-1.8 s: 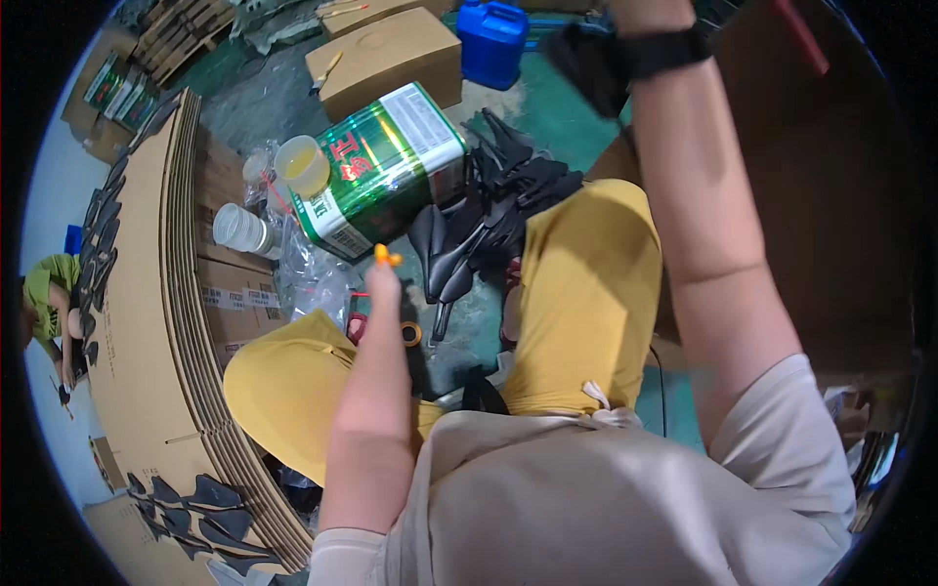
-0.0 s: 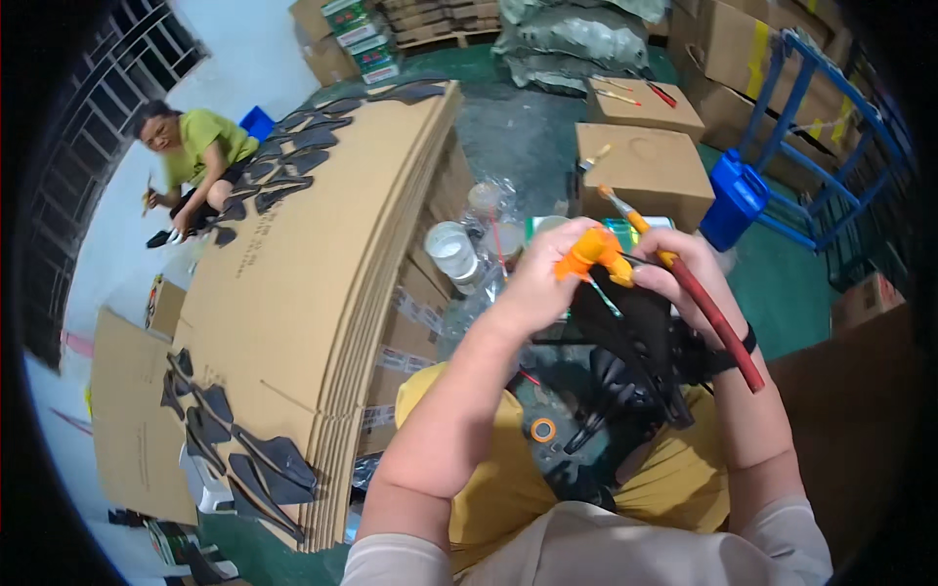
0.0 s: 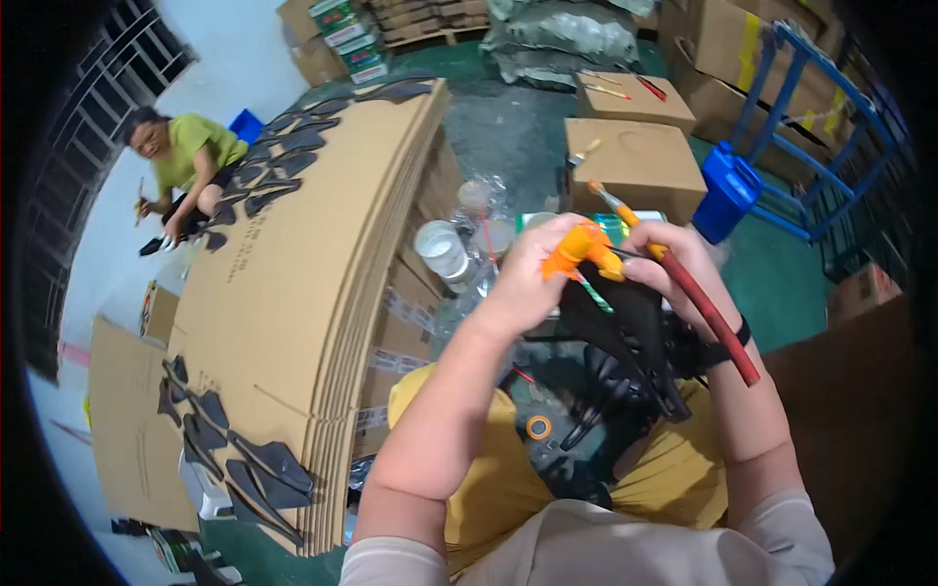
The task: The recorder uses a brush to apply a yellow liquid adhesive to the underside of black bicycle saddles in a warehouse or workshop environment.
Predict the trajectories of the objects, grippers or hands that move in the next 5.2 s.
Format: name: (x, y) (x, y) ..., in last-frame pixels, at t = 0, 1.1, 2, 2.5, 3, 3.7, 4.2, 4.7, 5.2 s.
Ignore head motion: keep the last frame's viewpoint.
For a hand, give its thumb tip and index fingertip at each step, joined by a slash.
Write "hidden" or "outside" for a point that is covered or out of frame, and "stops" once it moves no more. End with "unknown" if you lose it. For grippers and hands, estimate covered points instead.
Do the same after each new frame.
red and yellow long-handled brush: (676, 270) (671, 265) (654, 280) (659, 279) (672, 278) (657, 259) (636, 234) (654, 156) (586, 189)
pair of black saddle-shaped pieces: (623, 325) (619, 258) (608, 233) (608, 221) (618, 231) (583, 255) (565, 240) (494, 218) (496, 227)
left hand: (583, 261)/(604, 245) (585, 254)/(580, 227) (601, 266)/(599, 229) (602, 273)/(605, 239) (614, 282)/(613, 232) (584, 259)/(569, 202) (562, 237)/(554, 209) (484, 220)/(478, 191) (486, 231)/(487, 211)
right hand: (623, 269)/(634, 259) (634, 226)/(660, 240) (619, 243)/(635, 254) (624, 238)/(634, 252) (624, 245)/(646, 254) (614, 255)/(632, 245) (591, 238)/(598, 220) (637, 135)/(605, 150) (556, 213)/(563, 214)

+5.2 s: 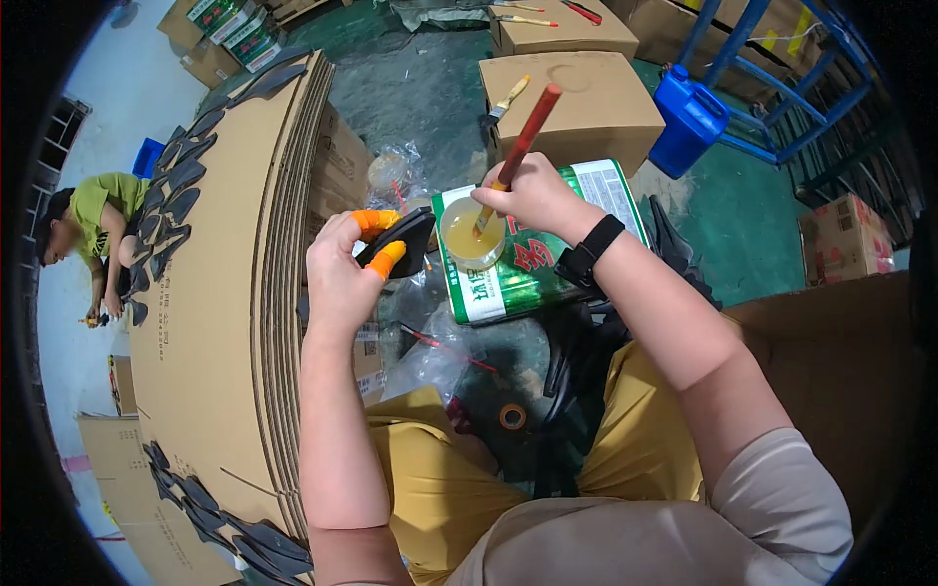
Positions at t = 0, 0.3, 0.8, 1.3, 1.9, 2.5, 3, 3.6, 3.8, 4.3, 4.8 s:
red and yellow long-handled brush: (516, 157) (527, 151) (589, 108) (588, 109) (550, 117) (614, 102) (623, 103) (621, 102) (619, 107) (522, 158) (609, 119)
pair of black saddle-shaped pieces: (402, 242) (398, 240) (414, 231) (416, 236) (406, 244) (425, 233) (423, 230) (421, 236) (409, 234) (380, 230) (392, 225)
left hand: (389, 250)/(384, 224) (385, 249)/(382, 223) (405, 240)/(403, 211) (403, 245)/(402, 212) (393, 237)/(387, 206) (408, 224)/(407, 187) (402, 211)/(400, 179) (390, 211)/(397, 179) (366, 208)/(378, 173) (323, 204)/(345, 181) (338, 196)/(361, 174)
right hand: (480, 196)/(491, 193) (492, 188)/(498, 188) (544, 109)/(531, 129) (531, 117)/(522, 139) (511, 149)/(513, 158) (551, 104)/(537, 130) (560, 94)/(540, 117) (557, 99)/(539, 123) (561, 107)/(548, 130) (482, 196)/(495, 197) (555, 104)/(533, 130)

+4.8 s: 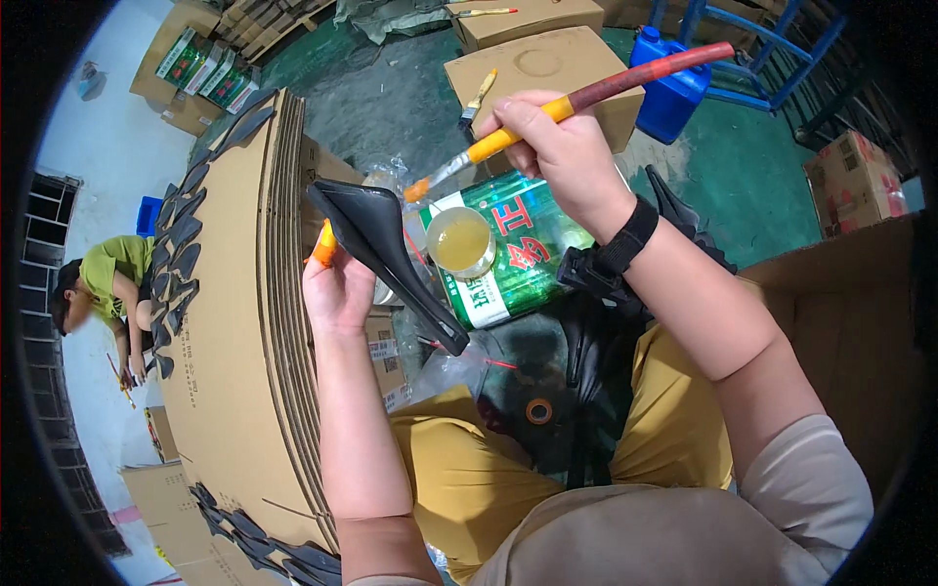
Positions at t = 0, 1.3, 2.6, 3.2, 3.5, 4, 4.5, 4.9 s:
red and yellow long-handled brush: (564, 107) (550, 139) (578, 134) (566, 138) (529, 158) (588, 95) (605, 112) (594, 119)
pair of black saddle-shaped pieces: (381, 249) (370, 236) (312, 220) (315, 225) (300, 208) (327, 182) (354, 179) (353, 182)
left hand: (324, 232)/(342, 206) (317, 224)/(328, 197) (267, 249)/(270, 228) (273, 247)/(275, 227) (252, 247)/(249, 226) (317, 225)/(283, 199) (346, 220)/(307, 183) (349, 217)/(312, 186)
right hand: (502, 105)/(487, 136) (477, 154)/(469, 181) (527, 135)/(510, 150) (506, 150)/(495, 161) (479, 191)/(482, 202) (551, 74)/(536, 102) (523, 106)/(513, 128) (515, 112)/(501, 138)

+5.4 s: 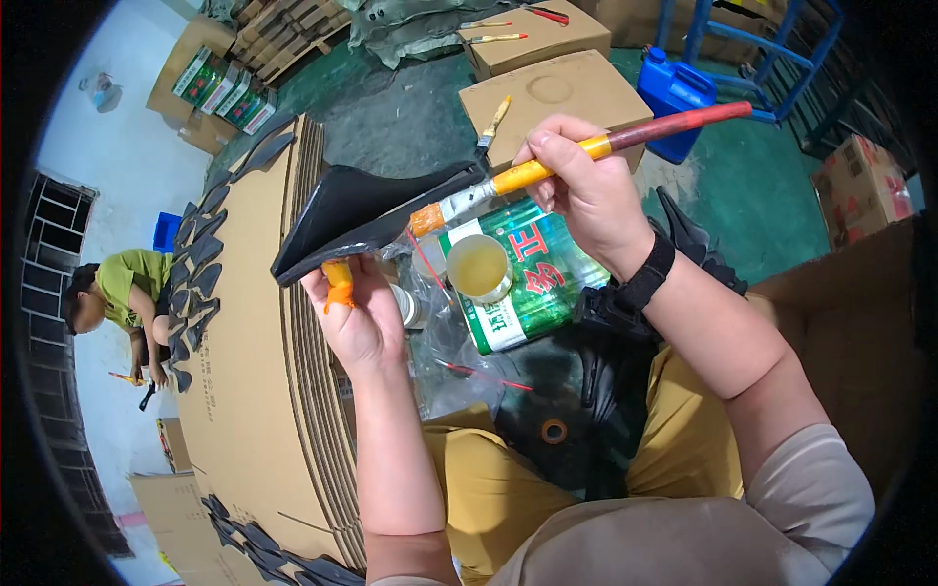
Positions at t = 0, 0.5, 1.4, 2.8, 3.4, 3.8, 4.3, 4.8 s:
red and yellow long-handled brush: (583, 151) (571, 155) (598, 144) (586, 192) (611, 207) (534, 304) (479, 257) (486, 244)
pair of black saddle-shaped pieces: (359, 214) (360, 214) (331, 230) (303, 267) (302, 277) (370, 249) (426, 228) (444, 257)
left hand: (314, 275)/(313, 249) (308, 279)/(315, 252) (293, 288)/(295, 265) (270, 322)/(273, 305) (274, 319)/(272, 305) (370, 261)/(330, 255) (463, 241)/(413, 234) (413, 305)/(340, 263)
right hand: (540, 133)/(528, 160) (533, 133)/(517, 162) (559, 128)/(546, 147) (499, 188)/(501, 211) (536, 210)/(532, 218) (459, 268)/(472, 257) (433, 244)/(475, 206) (452, 219)/(487, 181)

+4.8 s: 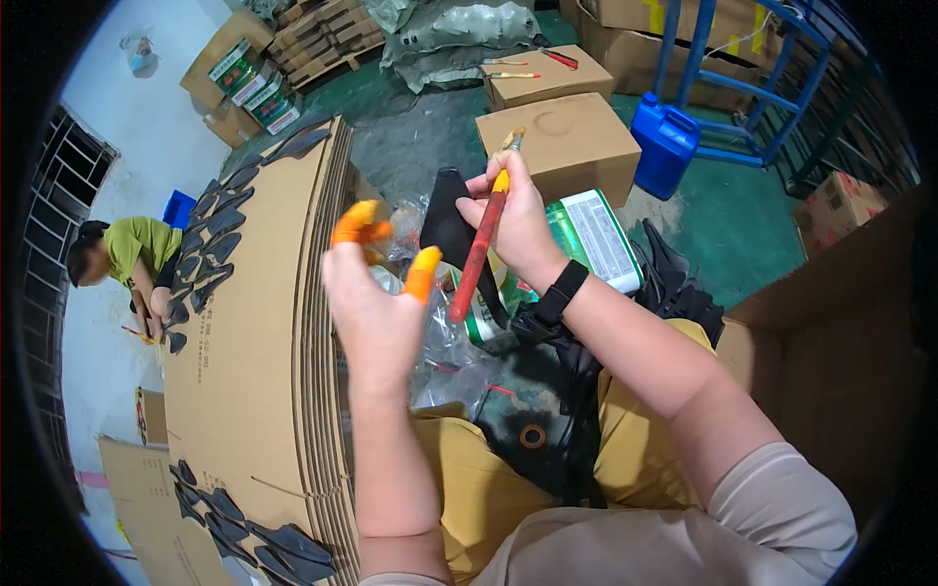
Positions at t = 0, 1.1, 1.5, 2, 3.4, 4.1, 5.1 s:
red and yellow long-handled brush: (488, 224) (541, 152) (488, 209) (542, 160) (551, 140) (568, 136) (597, 139)
pair of black saddle-shaped pieces: (453, 231) (339, 253) (372, 241) (404, 227) (438, 218) (408, 224) (387, 237)
left hand: (426, 258)/(375, 212) (319, 283)/(295, 255) (353, 268)/(332, 245) (385, 251)/(370, 227) (414, 246)/(397, 218) (386, 250)/(364, 219) (346, 268)/(321, 238)
right hand: (463, 202)/(494, 174) (493, 172)/(493, 188) (473, 239)/(481, 235) (505, 179)/(503, 194) (513, 139)/(499, 157) (532, 131)/(519, 154) (539, 146)/(530, 162)

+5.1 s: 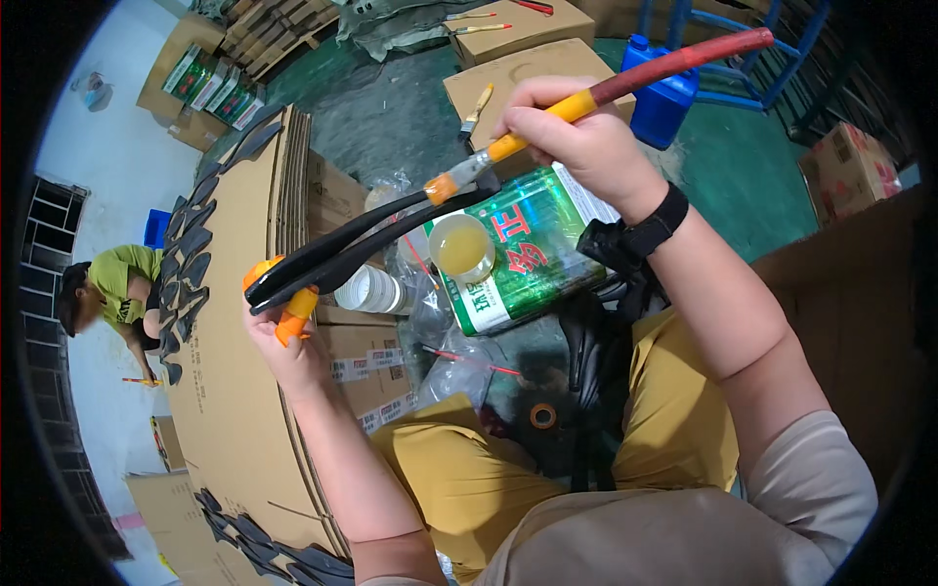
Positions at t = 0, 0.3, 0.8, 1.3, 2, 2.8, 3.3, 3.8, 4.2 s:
red and yellow long-handled brush: (589, 100) (592, 92) (483, 179) (524, 117) (510, 159) (581, 126) (596, 123) (591, 124) (580, 119)
pair of black saddle-shaped pieces: (344, 249) (323, 257) (309, 260) (345, 240) (356, 238) (347, 250) (321, 266) (316, 278) (328, 292)
left hand: (303, 297)/(272, 266) (267, 310)/(257, 281) (263, 298)/(257, 271) (295, 276)/(292, 249) (319, 261)/(315, 234) (283, 268)/(285, 252) (264, 296)/(263, 264) (248, 331)/(237, 287) (235, 365)/(231, 301)
right hand: (511, 117)/(502, 137) (516, 114)/(515, 132) (460, 227)/(473, 219) (443, 146)/(449, 160) (407, 202)/(421, 206) (503, 155)/(515, 164) (530, 134)/(532, 155) (527, 144)/(532, 162) (524, 134)/(524, 154)

